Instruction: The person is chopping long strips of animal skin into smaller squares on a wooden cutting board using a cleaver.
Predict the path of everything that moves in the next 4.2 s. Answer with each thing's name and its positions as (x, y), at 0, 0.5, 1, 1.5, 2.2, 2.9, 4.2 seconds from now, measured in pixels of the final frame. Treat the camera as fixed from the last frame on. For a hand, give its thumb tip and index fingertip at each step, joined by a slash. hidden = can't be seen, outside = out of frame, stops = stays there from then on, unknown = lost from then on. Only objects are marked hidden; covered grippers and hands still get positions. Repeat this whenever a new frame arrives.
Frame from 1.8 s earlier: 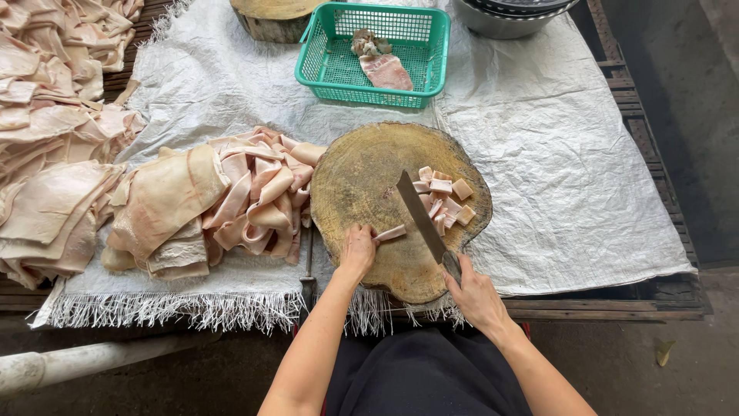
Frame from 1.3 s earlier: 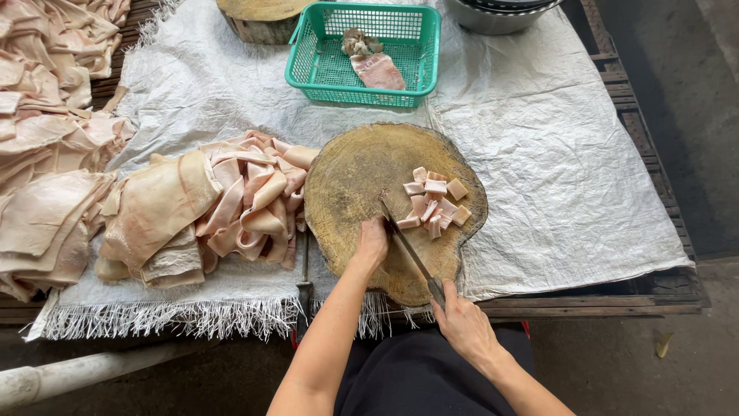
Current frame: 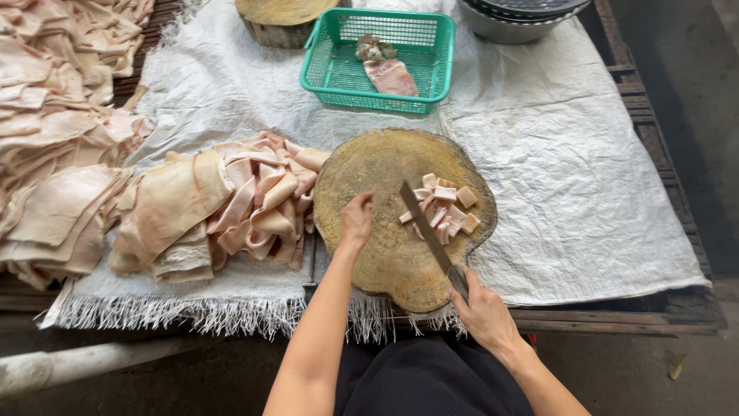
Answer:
steel cleaver: (431, 237) (436, 220) (434, 221) (432, 221) (368, 195) (401, 206) (416, 238)
long pink skin strip: hidden hidden hidden (241, 159) (247, 156) (254, 143) (358, 238)
left hand: (369, 202)/(371, 192) (268, 211)/(256, 204) (260, 178)/(255, 157) (253, 169)/(253, 166) (262, 163)/(262, 161) (212, 91)/(233, 94) (403, 229)/(398, 214)
right hand: (452, 287)/(461, 270) (456, 269)/(466, 251) (452, 270)/(465, 250) (451, 270)/(464, 251) (390, 241)/(400, 228) (420, 249)/(431, 238) (436, 291)/(448, 274)

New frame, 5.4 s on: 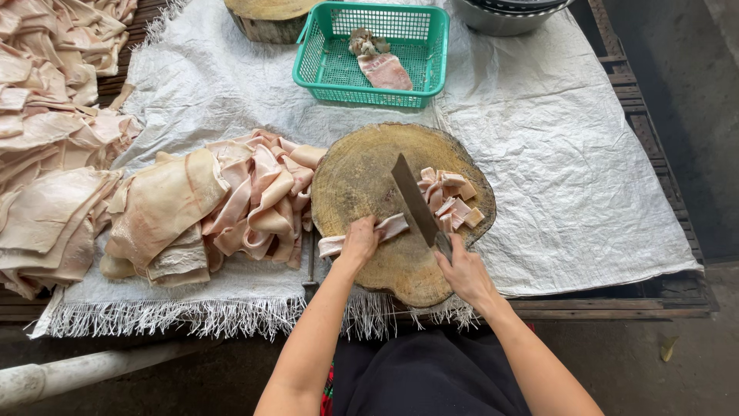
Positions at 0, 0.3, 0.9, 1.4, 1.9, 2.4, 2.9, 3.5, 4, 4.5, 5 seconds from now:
steel cleaver: (418, 207) (433, 221) (421, 236) (399, 194) (429, 231) (417, 233) (398, 195) (422, 236) (412, 232) (402, 199) (421, 238)
long pink skin strip: (360, 236) (364, 237) (356, 240) (354, 240) (367, 235) (359, 241) (360, 238) (369, 235) (363, 240) (368, 235) (379, 233)
left hand: (382, 231)/(377, 224) (394, 219)/(397, 205) (391, 208)/(395, 207) (381, 223)/(394, 207) (390, 215)/(396, 208) (390, 209)/(392, 209) (387, 222)/(392, 207) (389, 218)/(392, 211) (387, 214)/(394, 209) (382, 224)/(389, 211) (386, 225)/(386, 219)
right hand: (439, 253)/(447, 240) (451, 269)/(462, 252) (441, 285)/(453, 261) (420, 237)/(428, 223) (451, 279)/(460, 261) (440, 281)/(450, 259) (422, 239)/(429, 226) (445, 286)/(458, 265) (434, 281)/(444, 257) (422, 240)/(431, 225) (443, 286)/(454, 266)

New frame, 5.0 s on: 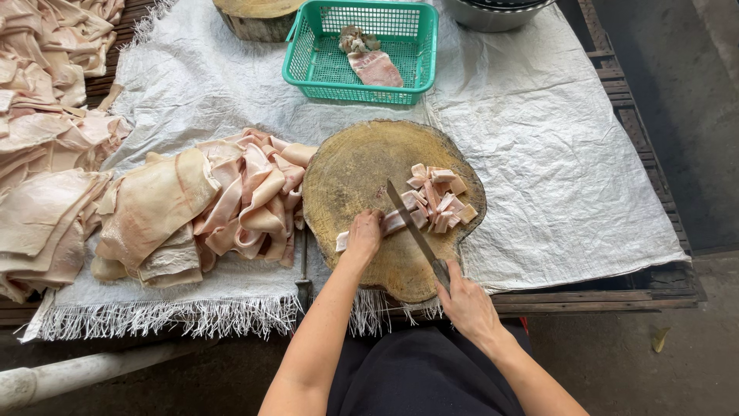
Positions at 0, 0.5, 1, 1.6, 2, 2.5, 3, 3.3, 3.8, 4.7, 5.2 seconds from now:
steel cleaver: (416, 233) (404, 244) (382, 210) (423, 214) (408, 233) (379, 192) (412, 222) (406, 240) (388, 221) (400, 237) (389, 234)
long pink skin strip: (374, 229) (360, 238) (360, 237) (385, 212) (384, 213) (380, 214) (379, 219) (376, 221) (376, 225) stops
left hand: (381, 221)/(381, 215) (374, 218)/(378, 221) (374, 224)/(381, 216) (380, 210)/(384, 204) (376, 206)/(380, 208) (379, 211)/(381, 206) (369, 216)/(374, 211) (369, 211)/(374, 209) (369, 215)/(378, 210) (377, 233)/(373, 218) (367, 219)/(372, 214)
right hand: (438, 282)/(449, 261) (429, 296)/(440, 270) (407, 258)/(416, 235) (443, 265)/(453, 244) (433, 283)/(444, 260) (407, 238)/(415, 219) (435, 268)/(443, 252) (432, 288)/(440, 265) (416, 269)/(424, 245) (423, 285)/(433, 263) (419, 284)/(427, 260)

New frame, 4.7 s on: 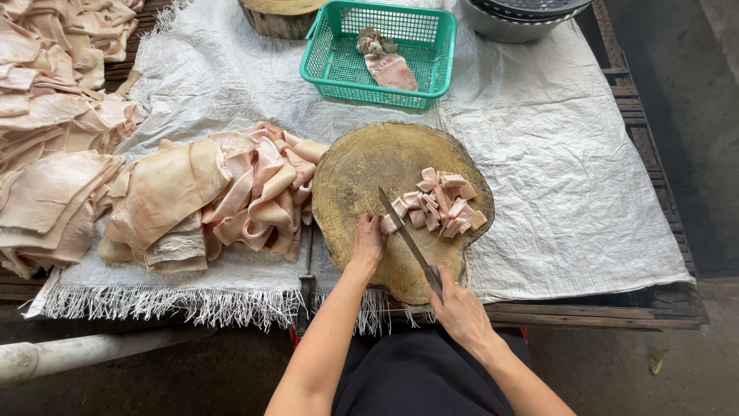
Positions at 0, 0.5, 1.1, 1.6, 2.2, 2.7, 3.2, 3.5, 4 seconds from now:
steel cleaver: (409, 239) (398, 235) (392, 211) (433, 206) (397, 214) (398, 210) (410, 211) (429, 212) (433, 209)
long wide pale skin strip: hidden hidden hidden hidden hidden (259, 161) (240, 108) (294, 73) (342, 204)
left hand: (385, 234)/(382, 219) (377, 219)/(381, 215) (385, 231)/(382, 216) (414, 199)/(413, 186) (290, 177)/(286, 167) (262, 174)/(260, 178) (215, 87)/(212, 93) (256, 16)/(257, 19) (251, 180)/(253, 182)
right hand: (429, 288)/(440, 267) (425, 287)/(435, 264) (415, 255)/(423, 238) (447, 252)/(461, 231) (416, 260)/(427, 242) (415, 258)/(433, 238) (429, 255)/(439, 239) (442, 259)/(457, 241) (444, 258)/(460, 238)

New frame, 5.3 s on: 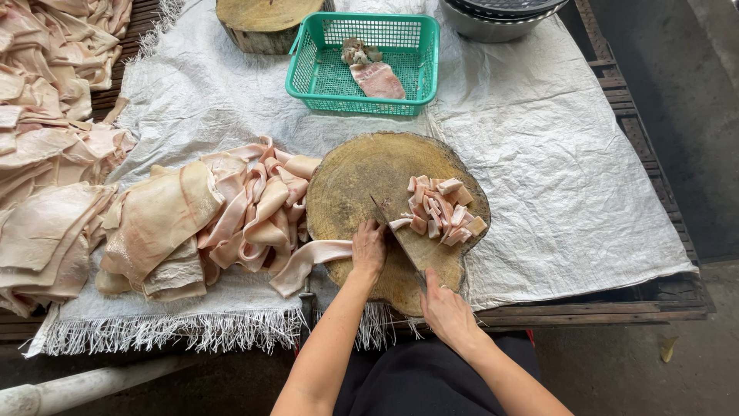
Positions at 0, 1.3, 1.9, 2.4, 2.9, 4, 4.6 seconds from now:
steel cleaver: (400, 239) (436, 223) (421, 238) (399, 197) (409, 247) (410, 225) (433, 224)
long wide pale skin strip: (336, 248) (354, 246) (349, 248) (346, 250) (346, 248) (348, 247) (359, 243)
left hand: (382, 237)/(386, 224) (407, 228)/(401, 212) (394, 223)/(398, 218) (400, 237)/(395, 214) (382, 232)/(382, 221) (366, 242)/(357, 233) (399, 232)/(395, 210)
right hand: (422, 296)/(433, 270) (454, 273)/(464, 253) (446, 290)/(456, 262) (422, 242)/(430, 225) (432, 300)/(442, 278) (433, 269)/(441, 253) (452, 276)/(464, 255)

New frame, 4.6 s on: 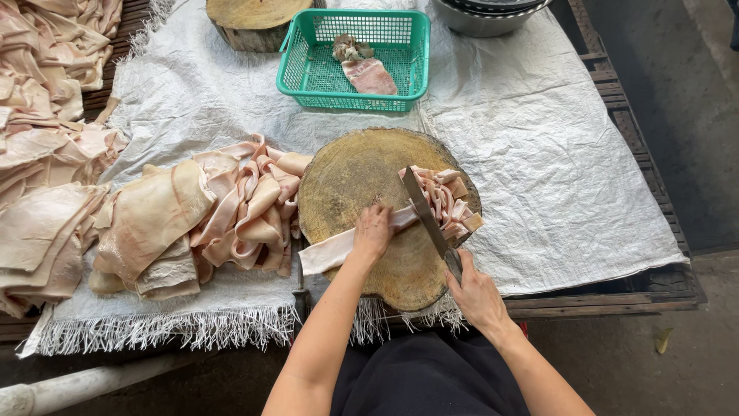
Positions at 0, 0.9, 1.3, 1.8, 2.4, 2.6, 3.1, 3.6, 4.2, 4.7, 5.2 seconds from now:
steel cleaver: (427, 220) (401, 208) (407, 199) (401, 242) (385, 207) (384, 198) (425, 218) (409, 240) (391, 208) (407, 214) (400, 244)
long wide pale skin strip: (354, 239) (345, 244) (349, 244) (343, 246) (341, 251) (338, 247) (353, 239) (349, 244) (349, 244) (354, 240) (345, 245)
left hand: (394, 228)/(390, 206) (391, 220)/(396, 211) (395, 237)/(387, 211) (384, 231)/(383, 217) (379, 229)/(383, 217) (385, 234)/(378, 213) (379, 227)/(378, 220) (388, 219)/(389, 212) (385, 221)/(389, 212) (383, 243)/(376, 217) (376, 229)/(380, 217)
right hand: (446, 271)/(458, 250) (420, 258)/(433, 234) (425, 245)/(435, 227) (426, 298)/(435, 276) (407, 255)/(417, 234) (408, 249)/(416, 233) (443, 267)/(456, 245) (433, 290)/(444, 268) (413, 258)/(423, 235) (427, 263)/(434, 246) (424, 300)/(434, 275)

